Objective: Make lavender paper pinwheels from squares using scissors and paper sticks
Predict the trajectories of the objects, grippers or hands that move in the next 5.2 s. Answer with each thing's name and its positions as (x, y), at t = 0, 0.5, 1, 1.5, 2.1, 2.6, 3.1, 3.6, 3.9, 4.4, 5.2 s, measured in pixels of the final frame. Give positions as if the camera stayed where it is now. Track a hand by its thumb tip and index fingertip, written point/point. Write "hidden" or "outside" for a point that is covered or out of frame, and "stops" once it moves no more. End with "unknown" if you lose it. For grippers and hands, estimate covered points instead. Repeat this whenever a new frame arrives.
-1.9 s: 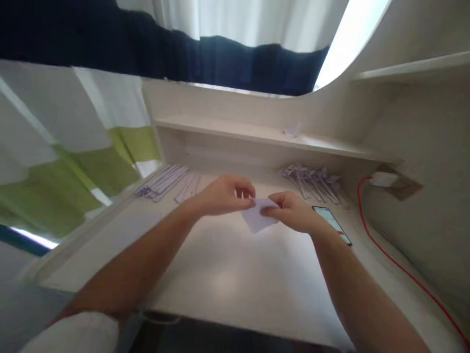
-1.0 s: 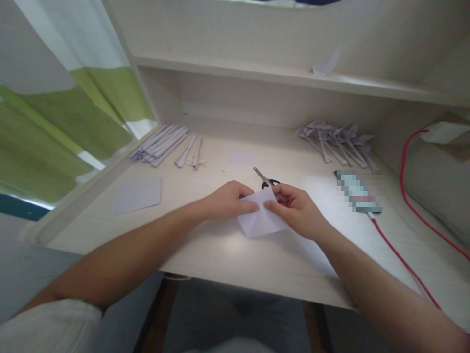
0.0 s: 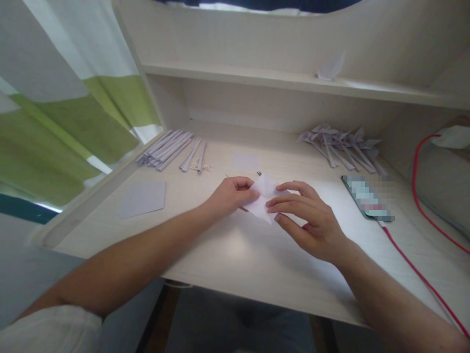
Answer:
lavender paper square: (263, 198) (272, 203) (269, 209) (268, 209) (269, 211) (269, 211) (269, 211) (268, 205) (265, 204) (264, 197) (272, 195)
left hand: (263, 196)/(260, 194) (269, 213)/(266, 207) (268, 198)/(270, 205) (268, 202)/(271, 204) (271, 203)/(271, 206) (270, 202)/(271, 207) (268, 201)/(269, 206) (265, 193)/(264, 198) (264, 188)/(260, 194) (259, 184)/(254, 191) (263, 194)/(256, 201)
right hand: (280, 217)/(268, 212) (283, 204)/(281, 203) (280, 211)/(280, 210) (279, 211)/(281, 210) (279, 211)/(280, 210) (279, 212)/(280, 210) (279, 208)/(280, 195) (278, 206)/(277, 206) (279, 203)/(279, 210) (289, 191)/(288, 198) (273, 205)/(272, 218)

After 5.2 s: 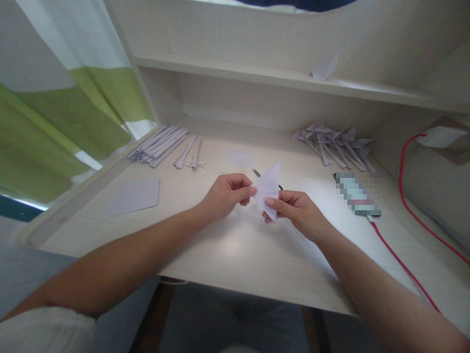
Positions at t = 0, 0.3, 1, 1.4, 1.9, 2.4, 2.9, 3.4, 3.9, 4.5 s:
lavender paper square: (267, 191) (263, 182) (268, 192) (268, 192) (269, 198) (270, 205) (267, 188) (265, 189) (265, 191) (263, 180)
left hand: (258, 190)/(251, 197) (254, 183)/(247, 189) (259, 190)/(251, 198) (260, 191)/(252, 199) (259, 195)/(251, 202) (261, 201)/(253, 206) (257, 189)/(249, 196) (256, 187)/(248, 193) (257, 188)/(249, 194) (252, 180)/(245, 186)
right hand: (267, 201)/(266, 214) (268, 201)/(268, 211) (272, 195)/(272, 204) (274, 193)/(272, 204) (277, 191)/(272, 197) (282, 186)/(275, 194) (267, 202)/(266, 215) (271, 197)/(266, 209) (270, 197)/(268, 209) (268, 199)/(265, 213)

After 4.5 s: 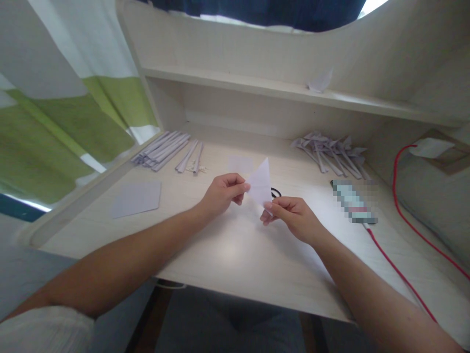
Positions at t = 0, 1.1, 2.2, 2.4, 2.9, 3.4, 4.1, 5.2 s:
lavender paper square: (261, 185) (265, 199) (330, 77) hidden (280, 158) (276, 167) (275, 138) (293, 124)
left hand: (251, 185)/(244, 191) (257, 198)/(254, 201) unknown
right hand: (265, 204)/(263, 218) (271, 199)/(273, 196) (370, 73)/(332, 92) unknown

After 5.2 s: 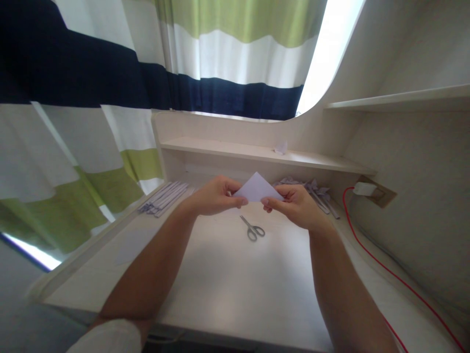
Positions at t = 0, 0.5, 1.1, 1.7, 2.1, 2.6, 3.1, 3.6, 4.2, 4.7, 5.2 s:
lavender paper square: (256, 188) (255, 192) (249, 219) (245, 234) (243, 239) (245, 244) (246, 241) (245, 242) (248, 235) (240, 214) (259, 182)
black-handled scissors: (251, 228) (251, 228) (251, 228) (251, 228) (251, 228) (251, 228) hidden hidden hidden (253, 235) (248, 240)
left hand: (247, 202)/(245, 204) (243, 203)/(242, 205) (236, 218)/(238, 229) (237, 233)/(236, 237) (237, 235)/(233, 238) (241, 242)/(239, 240) (241, 240)/(239, 241) (239, 240)/(237, 240) (244, 238)/(243, 238) (231, 214)/(235, 211) (248, 188)/(253, 179)
right hand: (265, 201)/(267, 207) (265, 206)/(267, 211) (264, 231)/(264, 240) (257, 242)/(251, 235) (253, 240)/(251, 244) (252, 243)/(248, 246) (254, 241)/(249, 242) (254, 242)/(248, 241) (252, 241)/(250, 239) (255, 237)/(261, 236) (254, 250)/(258, 241)

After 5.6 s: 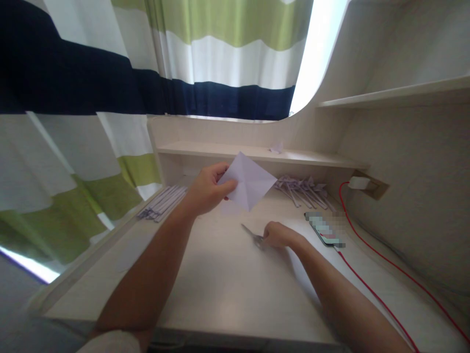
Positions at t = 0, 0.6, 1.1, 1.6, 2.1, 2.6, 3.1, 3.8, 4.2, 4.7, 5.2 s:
lavender paper square: (246, 182) (248, 199) (242, 232) (249, 240) (248, 239) (236, 218) (250, 238) (229, 212) (228, 211) (235, 216) (235, 215)
black-handled scissors: (255, 236) (257, 248) (254, 242) (252, 216) (256, 220) (259, 233) (273, 226) (255, 242) (251, 251) stops
left hand: (237, 183)/(240, 177) (239, 201)/(243, 197) (242, 232)/(242, 228) (247, 237)/(244, 235) (248, 238)/(246, 235) (232, 218)/(230, 218) (248, 238)/(247, 241) (226, 213)/(224, 220) (224, 212)/(222, 221) (231, 220)/(228, 226) (231, 219)/(228, 225)
right hand: (264, 248)/(267, 245) (264, 258)/(270, 258) (254, 247)/(257, 253) (254, 252)/(253, 254) (254, 247)/(254, 252) (255, 243)/(257, 246) (260, 236)/(264, 239) (249, 253)/(252, 256) (248, 267)/(257, 269) stops

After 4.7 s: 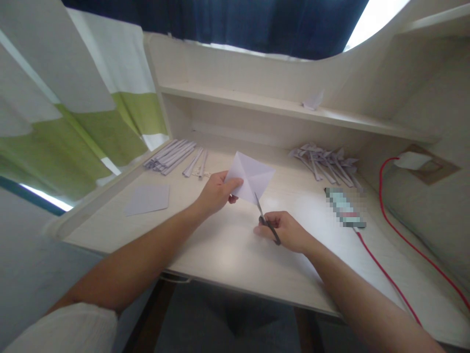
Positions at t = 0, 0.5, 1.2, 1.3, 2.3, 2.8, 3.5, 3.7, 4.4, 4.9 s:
black-handled scissors: (263, 218) (263, 217) (263, 217) (263, 216) (264, 215) (264, 215) (265, 214) (265, 214) (263, 216) (275, 225)
right hand: (255, 231)/(264, 236) (255, 232)/(265, 236) (255, 229)/(266, 238) (255, 229)/(267, 238) (255, 226)/(267, 236) (256, 226)/(267, 235) (256, 225)/(268, 235) (256, 225)/(269, 236) (256, 229)/(267, 236) (273, 242)/(286, 243)

